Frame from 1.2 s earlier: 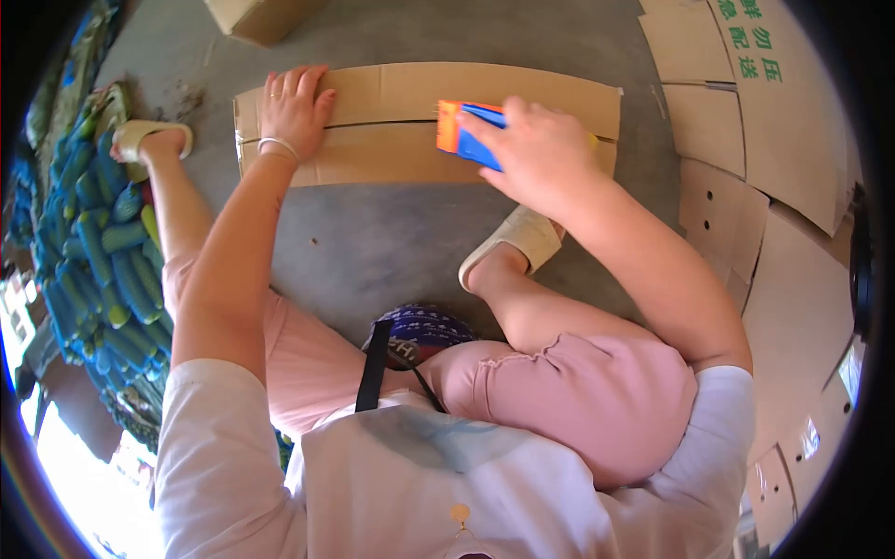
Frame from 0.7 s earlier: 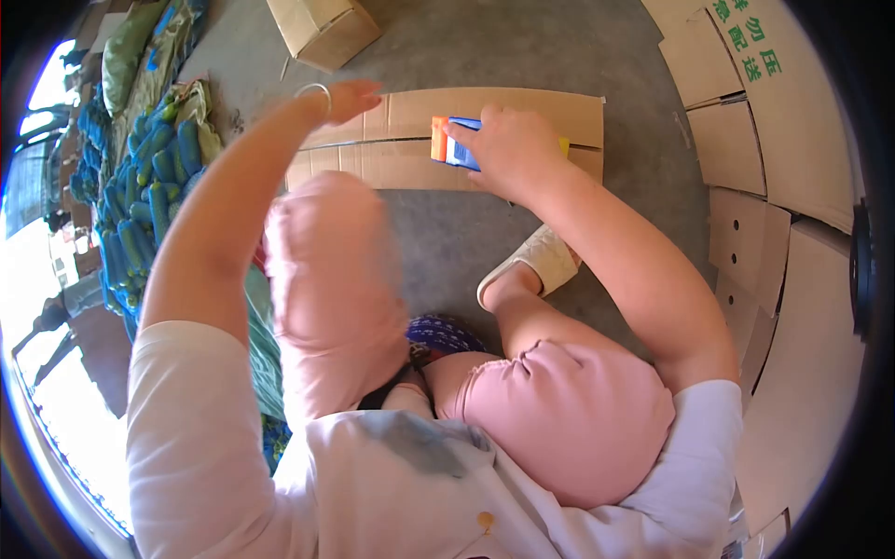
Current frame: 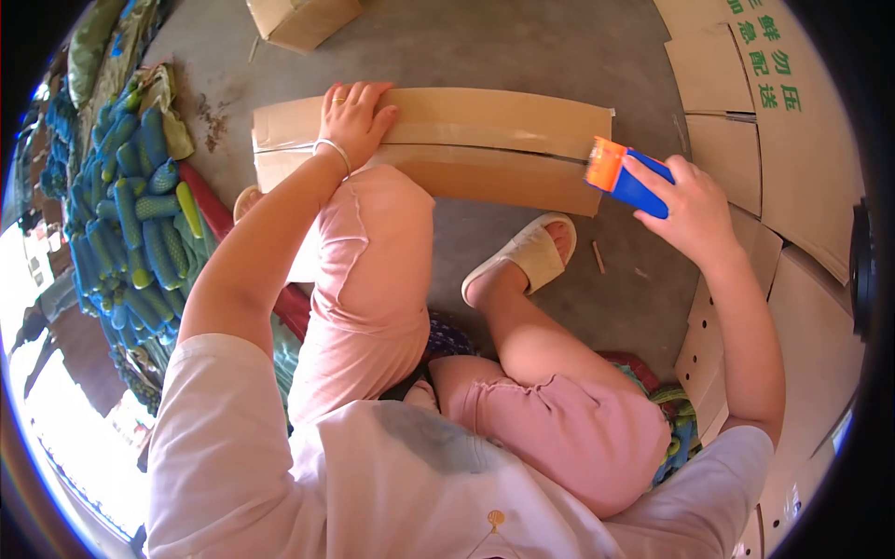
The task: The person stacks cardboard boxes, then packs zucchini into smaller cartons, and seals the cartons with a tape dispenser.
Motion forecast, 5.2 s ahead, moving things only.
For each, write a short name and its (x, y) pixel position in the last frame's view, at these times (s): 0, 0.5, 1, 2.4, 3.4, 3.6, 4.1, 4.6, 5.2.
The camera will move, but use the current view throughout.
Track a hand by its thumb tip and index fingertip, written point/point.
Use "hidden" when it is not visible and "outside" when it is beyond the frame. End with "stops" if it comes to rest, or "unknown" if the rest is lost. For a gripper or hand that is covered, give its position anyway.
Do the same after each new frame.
long cardboard carton with green print: (431, 145) (438, 133) (389, 122) (393, 120) (380, 133) (413, 157) (427, 198) (440, 197) (440, 197)
blue and orange tape dispenser: (632, 177) (627, 173) (550, 158) (569, 115) (561, 93) (605, 64) (623, 253) (581, 251) (568, 229)
left hand: (391, 108)/(386, 84) (377, 99)/(376, 74) (442, 89)/(445, 71) (446, 92)/(442, 65) (234, 151)/(210, 161) (286, 229)/(263, 226) (404, 244)/(391, 182) (539, 193)/(541, 204) (546, 145)/(538, 159)
right hand: (644, 214)/(625, 161) (632, 202)/(625, 157) (560, 190)/(549, 145) (573, 154)/(573, 126) (551, 95)/(589, 73) (588, 74)/(632, 49) (607, 274)/(664, 246) (559, 280)/(599, 238) (551, 274)/(587, 216)

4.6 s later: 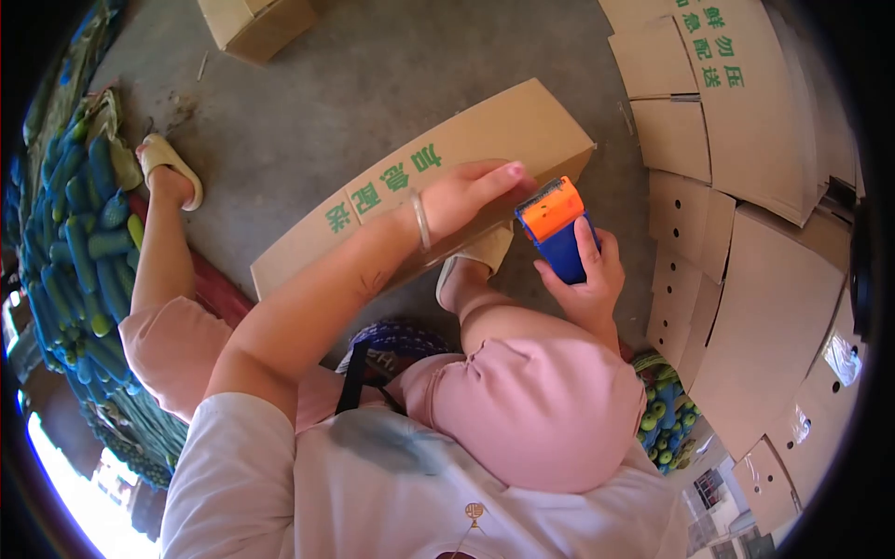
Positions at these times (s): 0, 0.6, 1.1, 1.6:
long cardboard carton with green print: (420, 196) (420, 196) (454, 195) (421, 183)
blue and orange tape dispenser: (561, 232) (548, 213) (559, 228) (515, 136)
left hand: (523, 181)/(522, 192) (518, 138)/(510, 152) (466, 117)/(460, 114) (473, 95)/(442, 66)
right hand: (541, 263)/(579, 217) (536, 258)/(567, 198) (544, 266)/(572, 212) (509, 175)/(535, 121)

